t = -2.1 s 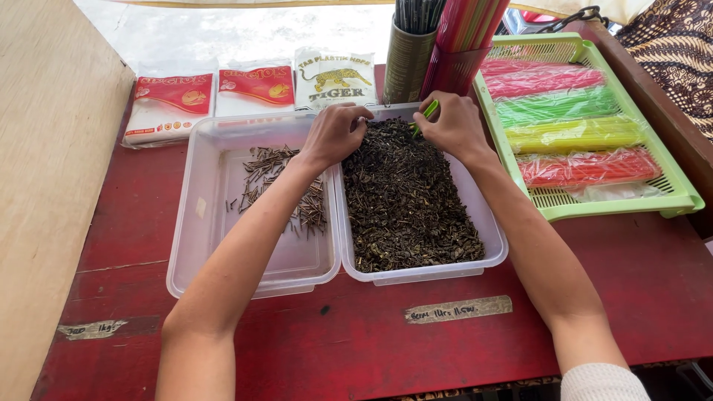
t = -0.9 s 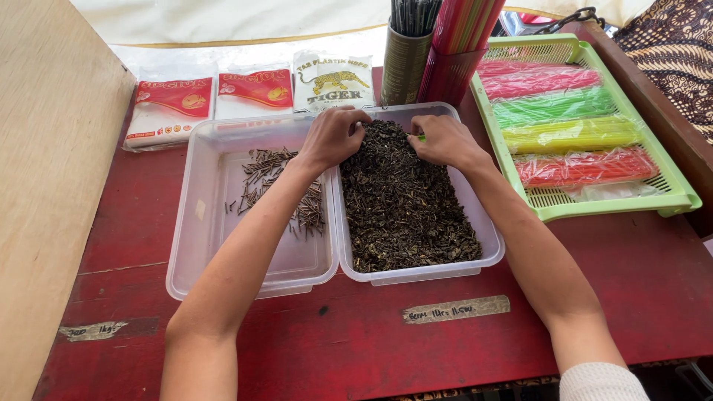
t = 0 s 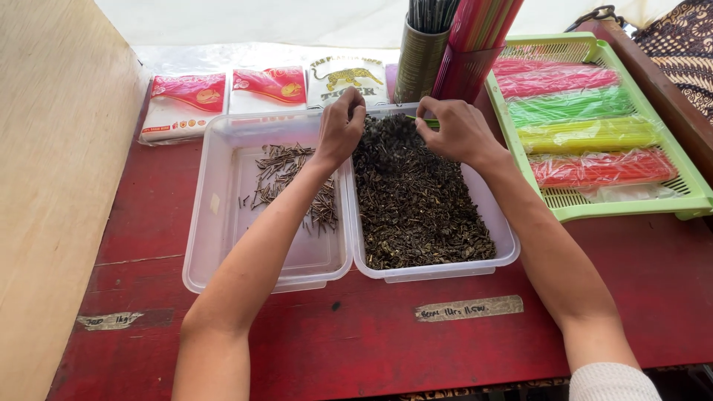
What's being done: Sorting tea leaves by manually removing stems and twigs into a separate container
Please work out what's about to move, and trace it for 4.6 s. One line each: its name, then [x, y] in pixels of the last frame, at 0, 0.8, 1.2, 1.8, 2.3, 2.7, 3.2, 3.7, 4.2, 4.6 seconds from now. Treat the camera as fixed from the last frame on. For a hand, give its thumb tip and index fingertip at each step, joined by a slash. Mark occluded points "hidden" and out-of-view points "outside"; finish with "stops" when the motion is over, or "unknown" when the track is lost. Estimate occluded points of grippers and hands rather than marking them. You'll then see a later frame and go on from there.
green plastic spoon: [426, 123] [419, 125] [432, 120] [452, 172] [424, 170] [422, 162] [418, 114] [421, 113] [417, 119] [419, 114]
left hand: [361, 108]/[367, 111] [374, 128]/[377, 126] [373, 128]/[379, 127] [374, 128]/[379, 130] [374, 128]/[378, 129] [374, 126]/[379, 128] [370, 125]/[383, 113] [376, 126]/[385, 121] [386, 135]/[384, 133] [384, 136]/[384, 136]
right hand: [419, 122]/[421, 121] [437, 133]/[423, 122] [443, 126]/[442, 122] [462, 164]/[466, 170] [428, 161]/[436, 170] [431, 153]/[426, 152] [421, 92]/[421, 103] [431, 92]/[428, 103] [422, 106]/[425, 114] [423, 108]/[424, 112]

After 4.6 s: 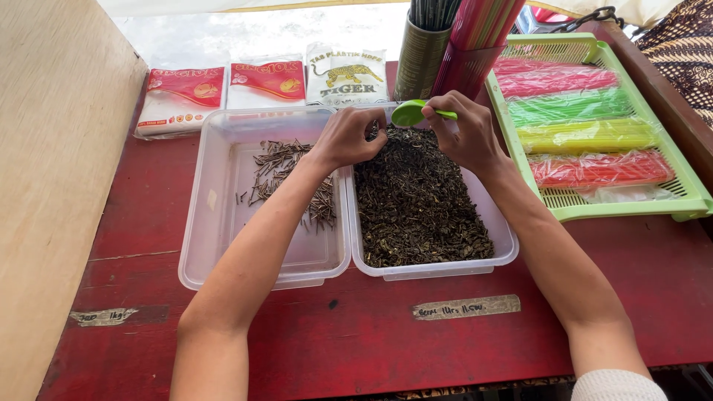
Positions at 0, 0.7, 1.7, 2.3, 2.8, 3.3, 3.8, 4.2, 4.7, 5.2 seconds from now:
green plastic spoon: [419, 111] [426, 112] [419, 116] [424, 110] [427, 108] [439, 124] [439, 117] [429, 127] [427, 130] [425, 125]
left hand: [383, 133]/[382, 133] [386, 138]/[390, 140] [389, 139]/[392, 142] [386, 131]/[399, 119] [392, 131]/[397, 129] [387, 111]/[383, 117] [388, 123]/[387, 121] [386, 123]/[387, 122] stops
right hand: [422, 106]/[424, 110] [438, 93]/[437, 108] [426, 101]/[424, 112] [434, 93]/[431, 103] [440, 90]/[434, 99] [449, 92]/[451, 107] [450, 89]/[456, 103] [435, 104]/[445, 122] [435, 101]/[444, 119] [427, 100]/[435, 116]

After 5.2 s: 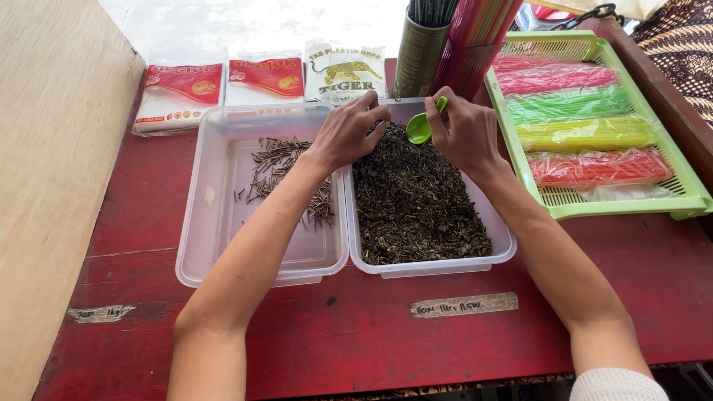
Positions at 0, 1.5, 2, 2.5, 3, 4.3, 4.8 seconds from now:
green plastic spoon: [424, 123] [432, 113] stops
left hand: [383, 125]/[386, 121] [396, 141]/[403, 136] [399, 143]/[405, 136] [394, 142]/[399, 139] [389, 129]/[385, 131] [321, 151]/[319, 155] [301, 155]/[303, 157]
right hand: [427, 97]/[435, 113] [444, 87]/[440, 102] [439, 91]/[435, 107] [439, 92]/[436, 107] [445, 87]/[444, 101] [438, 90]/[442, 101] [437, 91]/[442, 102]

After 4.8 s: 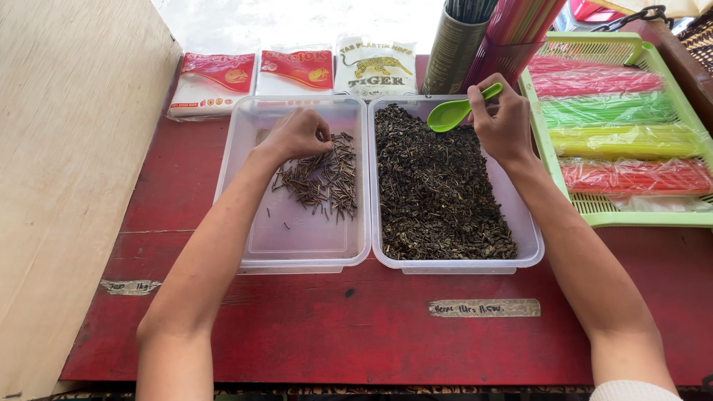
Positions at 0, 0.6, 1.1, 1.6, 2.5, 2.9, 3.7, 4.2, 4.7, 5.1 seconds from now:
green plastic spoon: [460, 108] [464, 106] [478, 96] [468, 105] [463, 124] [463, 110] [476, 118] [448, 95] [439, 111] [436, 141]
left hand: [326, 146]/[328, 148] [324, 136]/[327, 139] [396, 126]/[398, 125] [429, 110]/[432, 111] [422, 100]/[424, 104] [421, 96]/[424, 101] [420, 97]/[422, 102] [409, 81]/[413, 85] stops
right hand: [469, 88]/[473, 99] [479, 83]/[475, 96] [472, 96]/[482, 101] [462, 97]/[469, 110] [454, 106]/[449, 130] [473, 88]/[467, 105] [477, 84]/[483, 108] [456, 102]/[452, 90] [454, 105]/[454, 96] [445, 121]/[448, 124]

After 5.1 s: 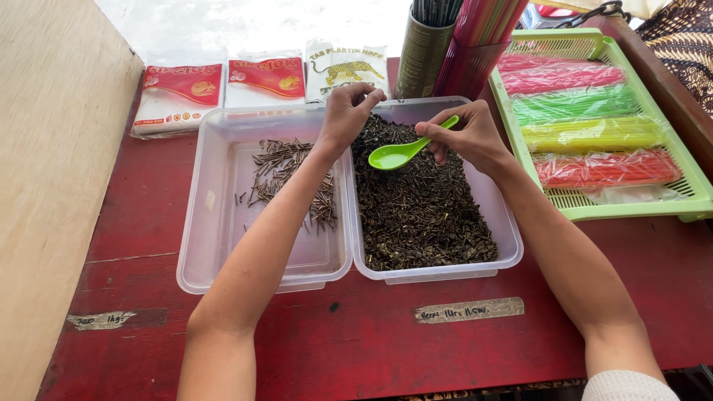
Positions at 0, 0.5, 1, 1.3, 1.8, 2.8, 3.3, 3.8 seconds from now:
green plastic spoon: [411, 148] [407, 146] [404, 141] [402, 142] [404, 136] [425, 101] stops
left hand: [382, 92]/[388, 96] [382, 89]/[387, 95] [384, 92]/[388, 97] [385, 91]/[389, 98] [385, 94]/[391, 99] [390, 116]/[401, 103] [393, 117]/[402, 109] [394, 98]/[389, 104]
right hand: [419, 128]/[421, 131] [419, 140]/[417, 132] [419, 123]/[418, 128] [414, 125]/[414, 128] [414, 126]/[415, 126] [435, 96]/[441, 91] [438, 94]/[442, 91] [429, 103]/[426, 99]

